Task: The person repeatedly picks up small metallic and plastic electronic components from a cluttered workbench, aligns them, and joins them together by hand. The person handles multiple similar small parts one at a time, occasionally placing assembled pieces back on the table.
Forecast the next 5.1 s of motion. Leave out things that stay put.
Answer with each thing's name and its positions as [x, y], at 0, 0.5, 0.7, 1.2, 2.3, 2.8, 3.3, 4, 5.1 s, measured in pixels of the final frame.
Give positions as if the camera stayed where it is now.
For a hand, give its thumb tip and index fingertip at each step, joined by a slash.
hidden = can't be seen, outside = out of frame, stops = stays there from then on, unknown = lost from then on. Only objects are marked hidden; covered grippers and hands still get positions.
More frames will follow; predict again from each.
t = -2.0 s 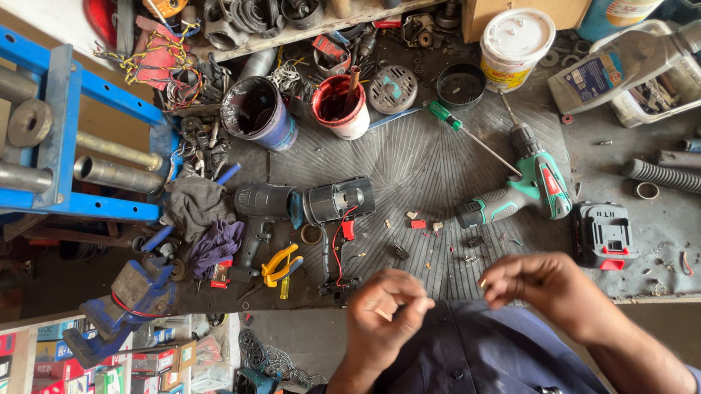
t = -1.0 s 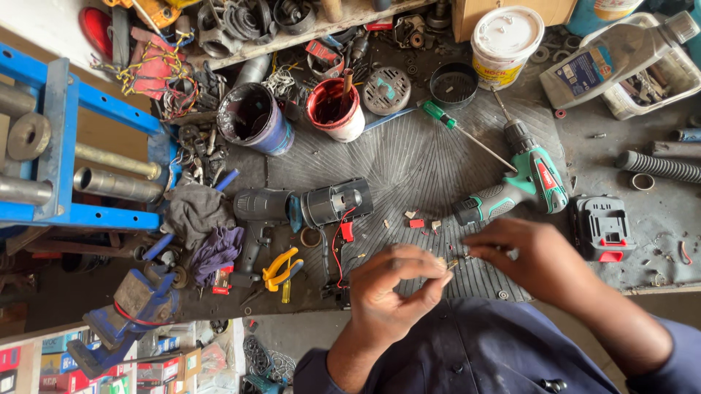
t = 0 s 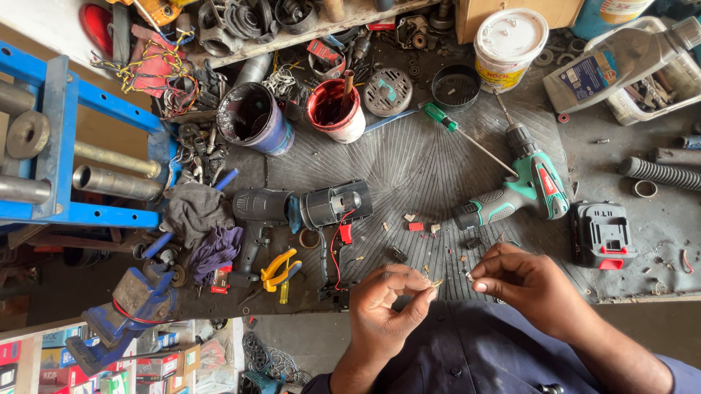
small brass contact: [436, 283] [451, 290] [449, 289] [453, 293] [456, 299] [455, 296] [466, 304] [467, 301] [469, 299]
small white and silver switch part: [469, 276] [478, 289] [479, 288] [476, 285] [462, 303] [459, 301] [466, 309] [467, 307] [465, 301]
left hand: [431, 293]/[423, 286] [446, 299]/[437, 290] [442, 298]/[433, 288] [447, 302]/[438, 292] [456, 311]/[449, 303] [457, 309]/[448, 299] [458, 318]/[460, 308] [459, 309]/[462, 305] [464, 303]/[461, 293]
right hand: [477, 286]/[473, 279] [488, 289]/[481, 305] [487, 287]/[483, 305] [489, 289]/[483, 297] [478, 298]/[467, 308] [477, 298]/[467, 302] [478, 304]/[472, 306] [476, 306]/[467, 300] [478, 304]/[468, 298]

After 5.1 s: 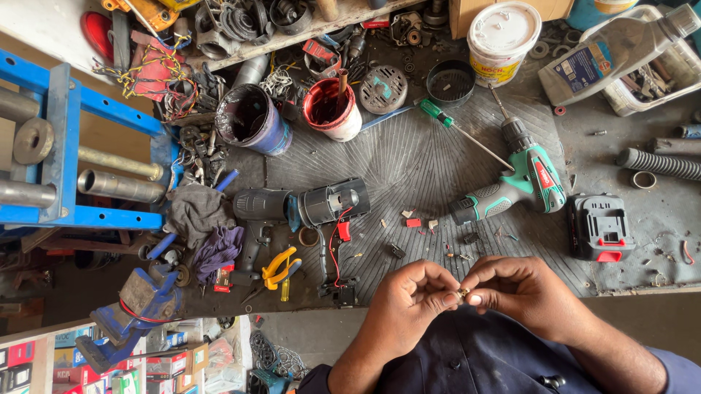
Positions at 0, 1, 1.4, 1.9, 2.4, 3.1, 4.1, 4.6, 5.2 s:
small brass contact: [462, 292] [466, 288] [459, 296] [436, 313] [412, 308] [410, 318] [422, 320] [433, 326] [449, 316]
small white and silver switch part: [459, 294] [464, 292] [457, 299] [435, 315] [410, 311] [407, 320] [422, 323] [432, 332] [449, 321]
left hand: [457, 296]/[454, 286] [459, 301]/[455, 286] [457, 307]/[450, 288] [434, 318]/[427, 307] [407, 314]/[404, 302] [406, 323]/[401, 313] [425, 331]/[408, 320] [434, 340]/[421, 325] [453, 333]/[439, 316]
right hand: [472, 298]/[463, 291] [475, 291]/[464, 289] [474, 291]/[459, 289] [447, 308]/[440, 312] [423, 309]/[425, 308] [424, 312]/[432, 319] [450, 300]/[446, 290] [488, 351]/[491, 344] [480, 326]/[479, 323]

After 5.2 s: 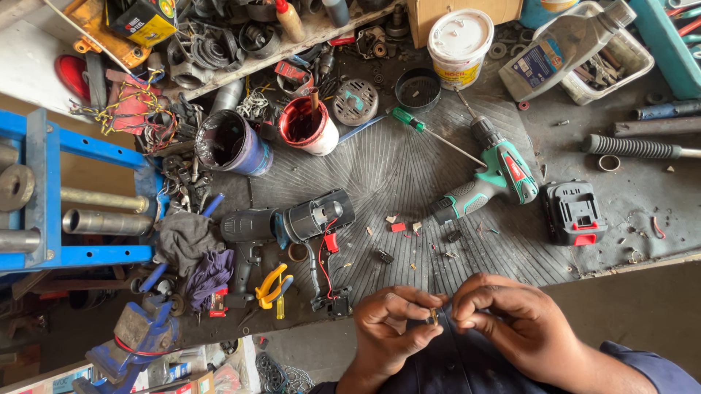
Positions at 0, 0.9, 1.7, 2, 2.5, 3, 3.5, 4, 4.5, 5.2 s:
small brass contact: [434, 316] [455, 293] [455, 281] [455, 287] stops
small white and silver switch part: [434, 321] [451, 295] [450, 289] [447, 294] [447, 288] [445, 289] [444, 289] [441, 291] [441, 291] [447, 289]
left hand: [438, 332]/[424, 317] [454, 301]/[446, 286] [456, 297]/[446, 283] [450, 301]/[445, 288] [450, 300]/[442, 285] [449, 299]/[438, 287] [449, 299]/[439, 288] [443, 301]/[435, 290] [446, 301]/[437, 290] [444, 296]/[444, 288]
right hand: [463, 322]/[462, 320] [470, 305]/[467, 301] [470, 293]/[463, 285] [474, 297]/[467, 290] [467, 301]/[464, 286] [465, 298]/[460, 285] [467, 283]/[455, 292] [477, 275]/[458, 288] [467, 292]/[462, 291] [464, 303]/[458, 289]

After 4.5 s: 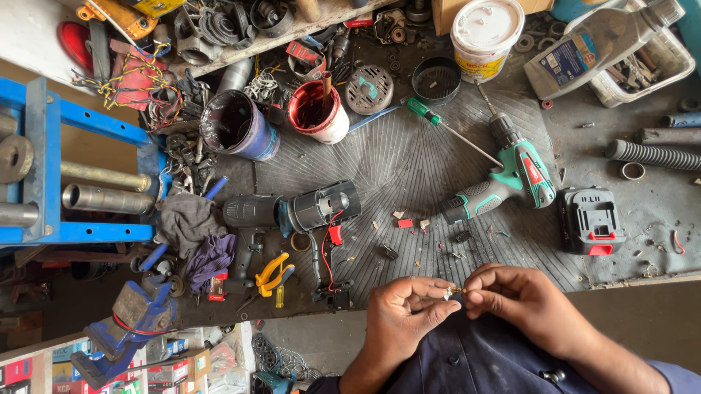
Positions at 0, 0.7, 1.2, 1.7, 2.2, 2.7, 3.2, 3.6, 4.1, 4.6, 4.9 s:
small brass contact: [457, 290] [457, 292] [457, 291] [462, 294] [463, 295] [465, 299] [466, 301] [467, 292] [471, 279] [472, 282] [478, 289]
small white and silver switch part: [447, 294] [454, 294] [454, 293] [458, 295] [459, 296] [462, 302] [463, 303] [464, 294] [468, 281] [469, 284] hidden
left hand: [452, 306]/[443, 294] [451, 301]/[450, 291] [448, 297]/[448, 291] [455, 302]/[453, 293] [455, 301]/[452, 293] [462, 313]/[454, 304] [463, 311]/[455, 300] [459, 297]/[458, 292] [461, 287]/[459, 279] [465, 292]/[464, 284] [473, 304]/[470, 292]
right hand: [474, 297]/[468, 296] [471, 310]/[466, 295] [471, 308]/[468, 295] [474, 310]/[472, 298] [477, 309]/[474, 298] [478, 316]/[475, 301] [476, 316]/[480, 300] [474, 309]/[480, 292] [477, 290]/[483, 280] [476, 292]/[487, 283] [486, 302]/[488, 290]

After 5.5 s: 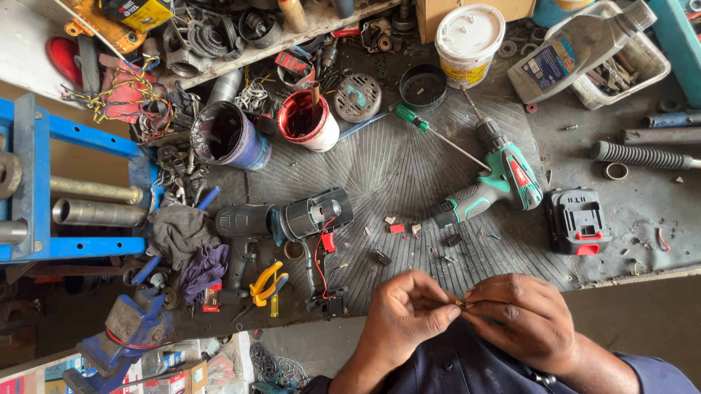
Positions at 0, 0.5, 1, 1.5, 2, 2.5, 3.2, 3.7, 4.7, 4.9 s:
small brass contact: [460, 303] [458, 303] [458, 309] [461, 331] [452, 344] [412, 348] [381, 370] [373, 381] [379, 325] [393, 281]
left hand: [454, 312]/[448, 303] [451, 310]/[441, 284] [453, 318]/[443, 290] [457, 340]/[448, 302] [444, 351]/[437, 304] [397, 357]/[398, 309] [360, 381]/[369, 333] [359, 384]/[362, 344] [360, 337]/[367, 321] [356, 298]/[359, 289]
right hand: [464, 315]/[470, 303] [463, 316]/[470, 303] [463, 327]/[468, 314] [466, 348]/[467, 322] [456, 358]/[457, 339] [412, 363]/[412, 343] [380, 385]/[377, 364] outside/[368, 380] [379, 341]/[379, 319] [396, 301]/[398, 282]

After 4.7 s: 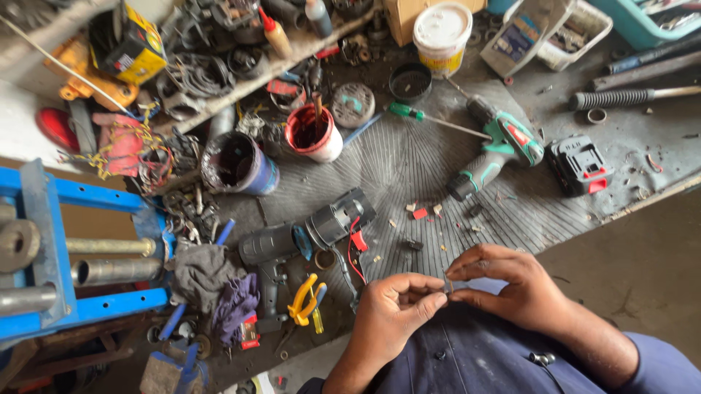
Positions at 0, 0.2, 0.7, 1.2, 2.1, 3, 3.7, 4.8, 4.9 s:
small brass contact: [449, 289] [445, 250] [445, 250] [445, 250] [445, 250] [445, 251] [449, 296] [456, 239] [456, 239]
left hand: [439, 299]/[440, 285] [418, 271]/[417, 262] [423, 266]/[422, 256] [412, 291]/[413, 285] [424, 274]/[423, 266] [437, 267]/[436, 255] [442, 296]/[440, 296] [453, 253]/[446, 247] [452, 250]/[446, 247]
right hand: [458, 298]/[453, 276] [457, 263]/[453, 245] [473, 256]/[470, 246] [511, 281]/[511, 273] [461, 261]/[460, 252] [455, 258]/[451, 262] [463, 297]/[460, 294] [490, 229]/[491, 215] [489, 228]/[489, 218]

